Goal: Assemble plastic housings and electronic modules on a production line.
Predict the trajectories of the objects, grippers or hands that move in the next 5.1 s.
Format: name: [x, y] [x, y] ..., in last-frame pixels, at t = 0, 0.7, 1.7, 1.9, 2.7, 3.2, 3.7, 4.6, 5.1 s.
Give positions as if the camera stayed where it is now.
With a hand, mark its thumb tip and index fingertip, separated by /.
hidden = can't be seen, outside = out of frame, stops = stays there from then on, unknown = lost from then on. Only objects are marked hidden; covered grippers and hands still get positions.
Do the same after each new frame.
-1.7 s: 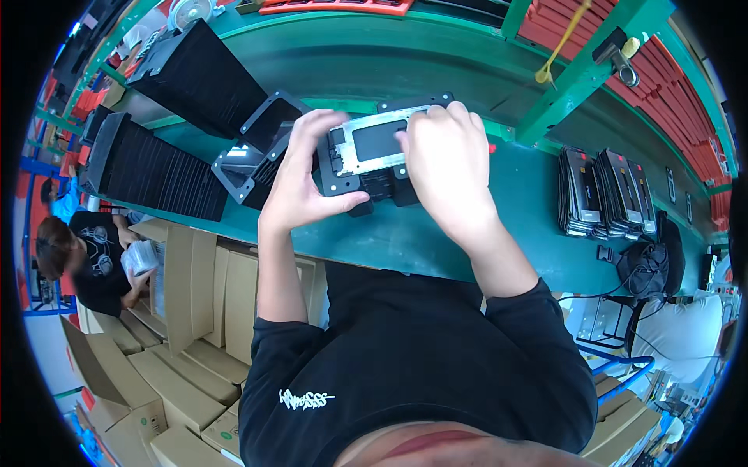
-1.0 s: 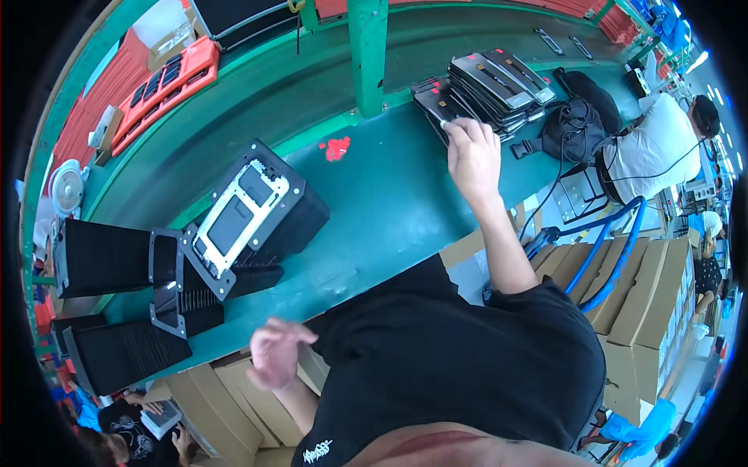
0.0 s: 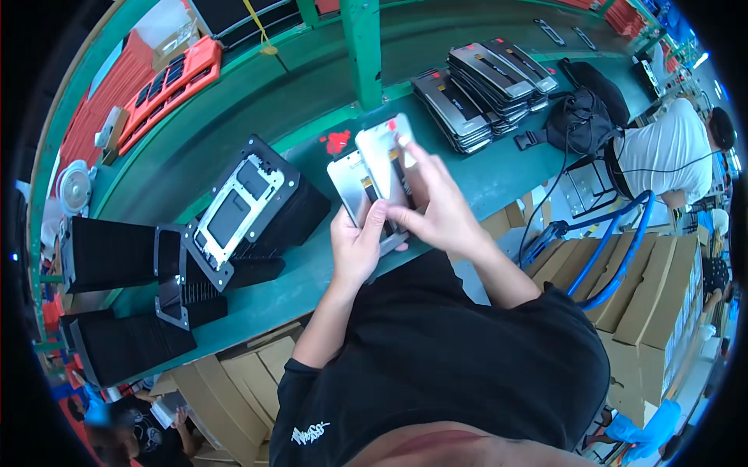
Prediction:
phone screen with gold ribbon: [359, 196] [334, 206] [220, 237] [186, 211] [240, 199] [240, 203] [246, 209] hidden hidden
phone screen with gold ribbon: [393, 163] [444, 102] stops
black tray with glossy screen: [173, 276] [173, 276] [173, 276] [173, 276] [173, 276] [173, 276] [178, 274] [186, 233] [165, 279]
yellow cord with pin tool: [269, 49] [269, 49] [269, 49] [269, 49] [269, 49] [269, 49] [269, 49] [234, 225] [267, 50]
left hand: [378, 207]/[377, 186] [348, 243]/[342, 189] [204, 295]/[235, 228] [187, 285]/[180, 226] [247, 228]/[207, 183] [236, 243]/[197, 196] [225, 263]/[206, 221] [195, 281]/[168, 245] [184, 306]/[144, 288]
right hand: [394, 211]/[408, 140] [356, 187]/[346, 169] [298, 271]/[254, 268] [279, 214]/[259, 214] [267, 158]/[285, 155] [266, 171]/[293, 167] [302, 92]/[338, 107] [229, 201]/[246, 227] [286, 123]/[296, 110]

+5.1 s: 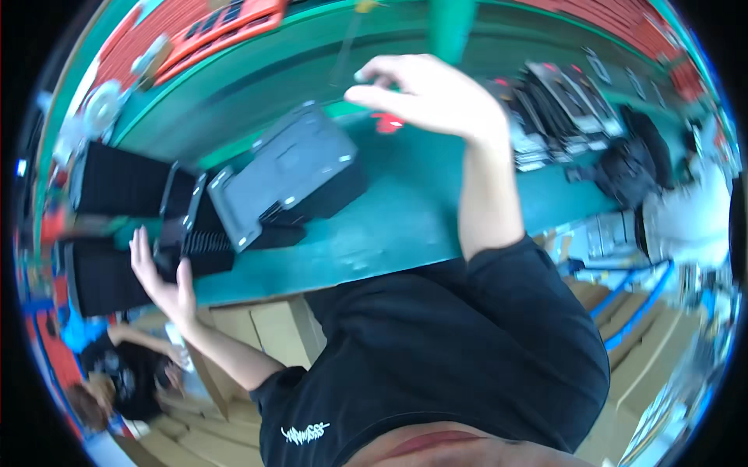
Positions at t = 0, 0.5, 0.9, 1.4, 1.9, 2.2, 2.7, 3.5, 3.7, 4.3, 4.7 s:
bundle of phone screens: [561, 99] [561, 99] [561, 99] [565, 94] [566, 95] [564, 95] [486, 138] [474, 142] stops
bundle of phone screens: [594, 99] [594, 99] [594, 99] [594, 99] [594, 99] [594, 99] [594, 99] [590, 105] [586, 102] [492, 124] [492, 123]
left hand: [193, 248]/[155, 220] [278, 223]/[256, 159] [272, 219]/[257, 160] stops
right hand: [361, 87]/[372, 78] [478, 84]/[485, 70] [564, 121]/[595, 93] [556, 124]/[587, 97] [558, 125]/[582, 91] [563, 123]/[590, 90] [489, 180]/[526, 134] [588, 118]/[605, 89] [581, 115]/[594, 85] [496, 157]/[516, 88] [431, 138]/[435, 96]

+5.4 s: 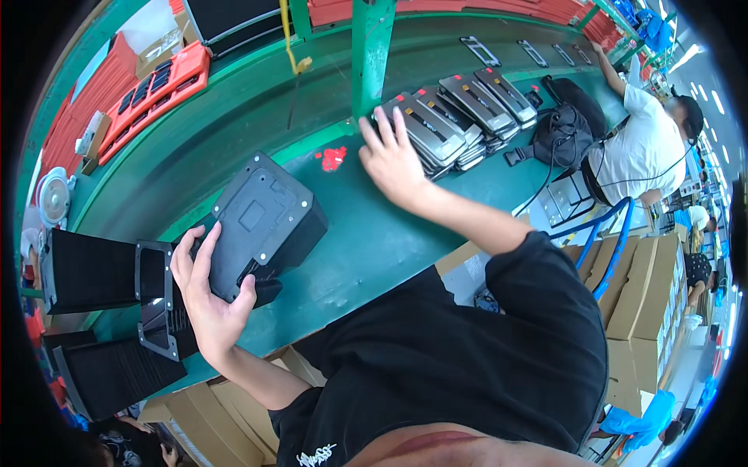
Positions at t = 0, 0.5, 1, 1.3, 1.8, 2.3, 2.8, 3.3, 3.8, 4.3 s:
black plastic tray: [257, 222] [257, 222] [257, 222] [257, 222] [257, 222] [257, 222] [257, 230] [278, 203] [285, 208] [276, 227]
short stack of black trays: [292, 245] [292, 245] [292, 245] [292, 245] [292, 245] [292, 245] [295, 256] [310, 230] [316, 230] [308, 249]
left hand: [245, 286]/[218, 230] [221, 308]/[131, 262] outside outside/[206, 435] unknown
right hand: [372, 160]/[375, 148] [448, 161]/[435, 40] [647, 270]/[681, 241] [668, 233]/[701, 153] [668, 257]/[707, 171] [614, 210]/[665, 51] [301, 157]/[287, 158] [309, 160]/[296, 165] [315, 163]/[301, 171] [308, 172]/[292, 178]

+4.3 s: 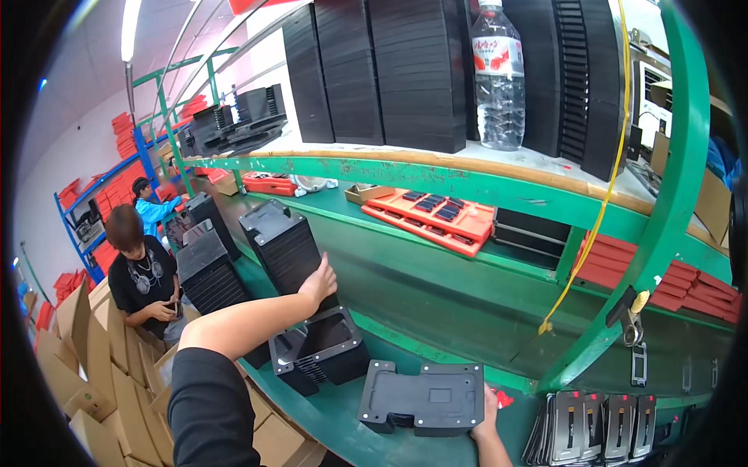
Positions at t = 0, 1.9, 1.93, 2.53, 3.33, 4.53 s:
black plastic tray: [422, 395] [408, 394] [415, 393] [419, 389] [431, 392] [420, 347]
short stack of black trays: [421, 425] [405, 421] [414, 423] [444, 426] [455, 425] [456, 413]
tall stack of black trays: [284, 251] [263, 273] [263, 273] hidden hidden hidden
left hand: [319, 293]/[331, 281] [405, 338]/[417, 330] [407, 340]/[419, 334] [398, 362]/[400, 359] [394, 370]/[397, 361] [393, 336]/[392, 331]
right hand: [478, 387]/[465, 380] [463, 383]/[454, 375] [463, 383]/[454, 375] [461, 382]/[450, 374] [461, 384]/[450, 376] [455, 361]/[446, 361]

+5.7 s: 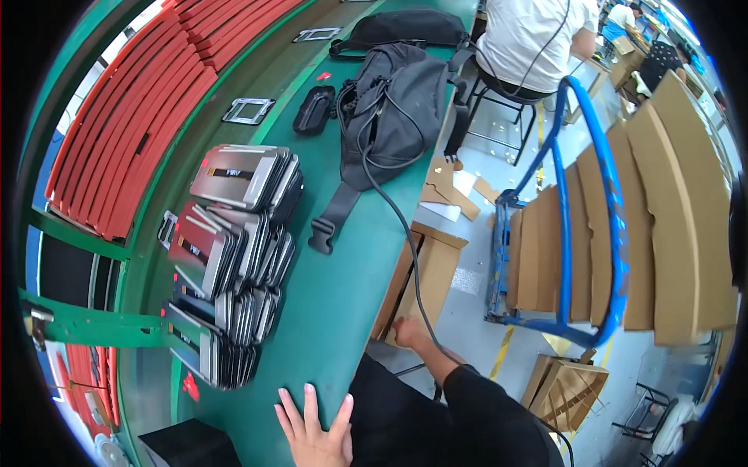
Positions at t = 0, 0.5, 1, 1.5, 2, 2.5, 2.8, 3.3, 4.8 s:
small cardboard box: [418, 284] [434, 306] [442, 298] [440, 284] [437, 292] stops
left hand: [345, 426]/[350, 395] [344, 419]/[365, 400] [344, 425]/[359, 409] [352, 425]/[352, 406] [338, 435]/[357, 407] [336, 437]/[358, 409] [355, 423]/[351, 403] [351, 427]/[350, 407] [346, 416]/[359, 396]
right hand: [402, 333]/[402, 328] [441, 327]/[441, 325] [455, 251]/[476, 232] [384, 260]/[378, 260] [414, 248]/[413, 228] [410, 302]/[410, 291] [424, 309]/[435, 294] [384, 286]/[384, 270] [406, 329]/[402, 316]

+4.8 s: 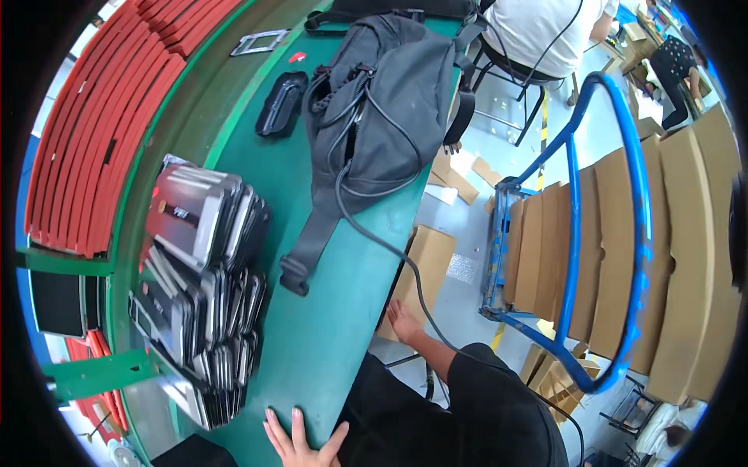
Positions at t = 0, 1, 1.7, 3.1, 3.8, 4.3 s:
silver phone midframe: hidden outside [133, 407] outside stops
phone screen with gold ribbon: hidden [162, 410] [162, 410] [162, 410] [240, 465] outside
left hand: [331, 440]/[341, 422] outside outside outside outside outside
right hand: [390, 320]/[386, 306] [336, 402]/[336, 390] [140, 361]/[146, 357] [191, 461]/[177, 448] outside [179, 447]/[186, 441]

